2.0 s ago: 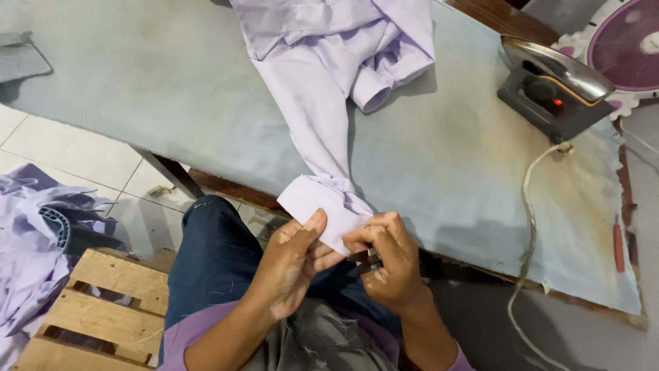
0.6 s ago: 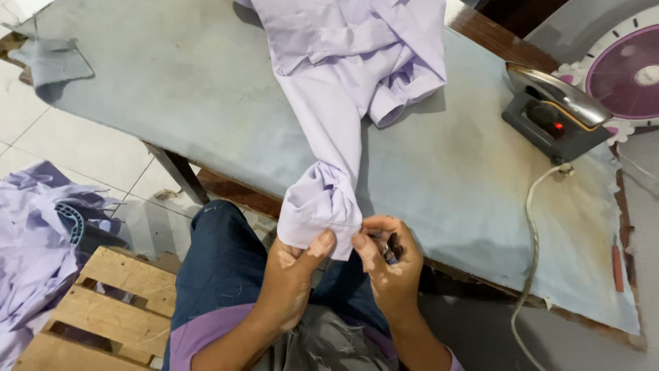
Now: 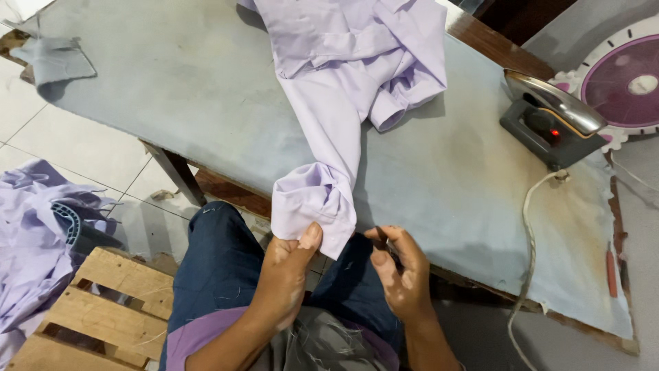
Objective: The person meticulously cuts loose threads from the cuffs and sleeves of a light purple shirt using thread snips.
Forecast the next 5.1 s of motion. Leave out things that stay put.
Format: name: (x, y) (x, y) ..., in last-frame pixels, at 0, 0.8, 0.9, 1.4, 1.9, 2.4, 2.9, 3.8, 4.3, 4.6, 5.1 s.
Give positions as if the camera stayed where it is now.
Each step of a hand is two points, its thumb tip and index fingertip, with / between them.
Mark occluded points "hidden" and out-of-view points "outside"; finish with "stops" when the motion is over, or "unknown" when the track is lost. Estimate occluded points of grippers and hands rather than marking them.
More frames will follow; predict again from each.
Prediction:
light purple long-sleeved shirt: (345, 80) (349, 81) (351, 86) (353, 92) (355, 96) (355, 98) (360, 91) (354, 87) stops
thread snips: (385, 245) (392, 250) (391, 249) (412, 253) (403, 275) (438, 277) (389, 243) (382, 246) (380, 234) (427, 271) (359, 271)
left hand: (319, 226)/(328, 201) (319, 230)/(319, 210) (338, 244)/(332, 215) (315, 280)/(342, 283) (304, 267)/(312, 252) (321, 248)/(320, 226) (326, 256)/(315, 232) (337, 243)/(342, 241) (337, 244)/(347, 242) (335, 240)/(344, 242) (340, 243)/(342, 252)
right hand: (373, 250)/(366, 235) (364, 252)/(385, 260) (360, 253)/(372, 253) (385, 246)/(393, 255) (371, 274)/(372, 276) (407, 269)/(397, 253) (361, 242)/(365, 250) (356, 240)/(351, 240) (355, 236)/(352, 240) (409, 260)/(399, 240) (361, 266)/(341, 283)

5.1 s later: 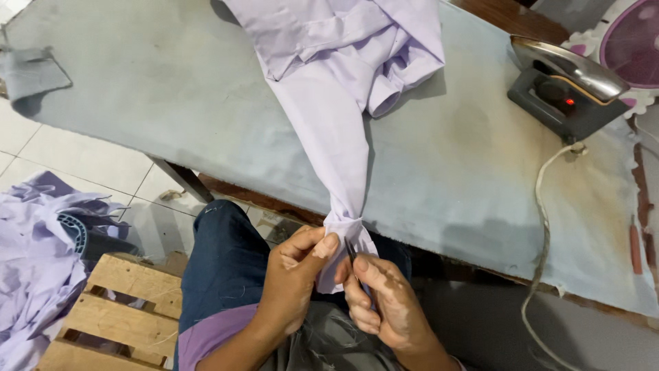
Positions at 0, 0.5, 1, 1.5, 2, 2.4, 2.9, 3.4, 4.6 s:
light purple long-sleeved shirt: (335, 72) (335, 74) (335, 74) (334, 75) (335, 75) (336, 77) (338, 80) (341, 83) (340, 85)
thread snips: (357, 266) (360, 268) (363, 265) (358, 268) (358, 267) (356, 294) (357, 247) (359, 243) (336, 287)
left hand: (334, 239)/(337, 248) (336, 240)/(338, 249) (340, 245)/(347, 240) (338, 247)/(347, 241) (336, 249)/(345, 240) (302, 252)/(310, 234) (304, 271)/(304, 266) (311, 266)/(315, 263) (308, 265)/(295, 281)
right hand: (358, 261)/(340, 279) (363, 260)/(341, 282) (369, 256)/(344, 273) (358, 257)/(347, 281) (358, 256)/(345, 282) (335, 300)/(332, 318) (325, 251)/(340, 259) (330, 252)/(348, 263) (334, 272)/(319, 302)

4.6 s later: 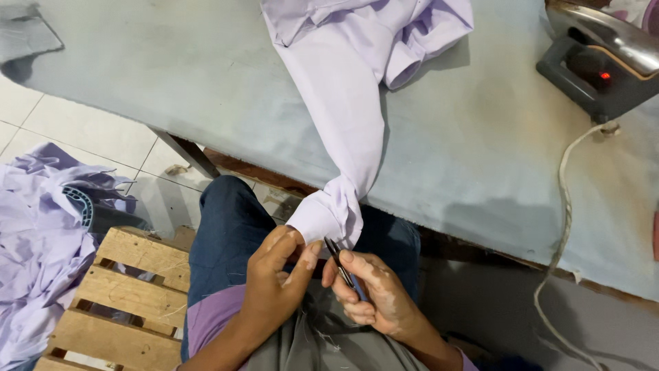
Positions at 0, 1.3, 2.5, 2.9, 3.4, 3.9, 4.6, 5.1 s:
light purple long-sleeved shirt: (353, 49) (353, 48) (352, 48) (354, 46) outside outside outside outside
thread snips: (344, 268) (345, 267) (345, 266) (347, 265) (385, 198) (424, 128) (406, 186) (384, 179)
left hand: (316, 246)/(302, 262) (325, 255)/(308, 266) (325, 257)/(308, 269) (328, 253)/(309, 265) (463, 11)/(432, 20) (378, 141)/(364, 160) (361, 125)/(337, 150) (363, 127)/(335, 150)
right hand: (343, 253)/(327, 283) (341, 254)/(338, 285) (342, 256)/(340, 289) (345, 250)/(342, 284) (514, 48)/(471, 76) (394, 120)/(399, 140) (410, 144)/(376, 158) (383, 157)/(360, 187)

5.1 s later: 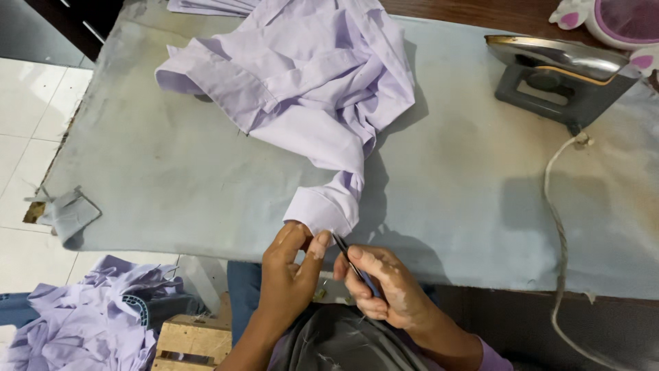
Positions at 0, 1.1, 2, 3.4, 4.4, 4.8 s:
thread snips: (356, 265) (349, 268) (348, 269) (343, 264) (342, 269) (343, 269)
left hand: (323, 236)/(306, 259) (315, 245)/(304, 259) (315, 246)/(298, 266) (310, 248)/(299, 271) (314, 253)/(306, 265) (316, 251)/(299, 271)
right hand: (351, 247)/(338, 277) (340, 258)/(334, 283) (344, 255)/(334, 288) (343, 255)/(327, 278) (333, 251)/(335, 282) (334, 251)/(334, 281)

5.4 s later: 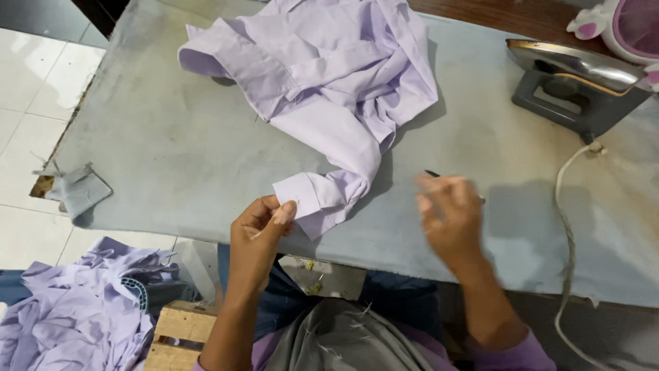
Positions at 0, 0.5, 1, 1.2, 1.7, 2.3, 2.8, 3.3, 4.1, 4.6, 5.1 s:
left hand: (293, 205)/(293, 206) (327, 249)/(320, 219) (301, 208)/(301, 211) (314, 212)/(311, 221) (300, 216)/(296, 223) (323, 239)/(326, 227) (300, 227)/(290, 239) (315, 231)/(314, 234) (315, 222)/(307, 230) (313, 223)/(315, 234) (329, 217)/(317, 236)
right hand: (417, 198)/(419, 187) (323, 200)/(322, 199) (320, 258)/(323, 233) (324, 248)/(325, 241) (333, 239)/(323, 233) (326, 222)/(328, 200) (325, 218)/(323, 219) (324, 222)/(319, 220) (324, 231)/(325, 227) (330, 226)/(333, 224) (335, 225)/(335, 226)

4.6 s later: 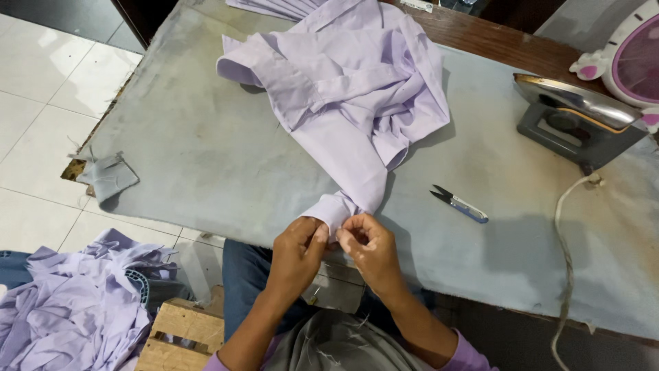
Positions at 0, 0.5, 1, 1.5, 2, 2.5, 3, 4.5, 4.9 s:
light purple long-sleeved shirt: (348, 98) (349, 99) (347, 99) (350, 90) (348, 94) (347, 89) (360, 70) (403, 124) (422, 152)
thread snips: (459, 204) (459, 204) (459, 204) (459, 204) (459, 204) (459, 204) (459, 204) (631, 266) (634, 306)
left hand: (325, 227)/(326, 237) (340, 222)/(327, 239) (332, 214)/(330, 231) (350, 230)/(347, 238) (330, 244)/(336, 226) (293, 253)/(301, 247) (262, 221)/(276, 233) (313, 55)/(304, 39) (412, 103)/(394, 68)
right hand: (340, 231)/(343, 230) (345, 230)/(346, 231) (337, 228)/(345, 219) (349, 221)/(349, 219) (378, 205)/(369, 212) (380, 93)/(387, 71) (449, 123)/(442, 122) (615, 257)/(614, 261) (585, 298)/(604, 315)

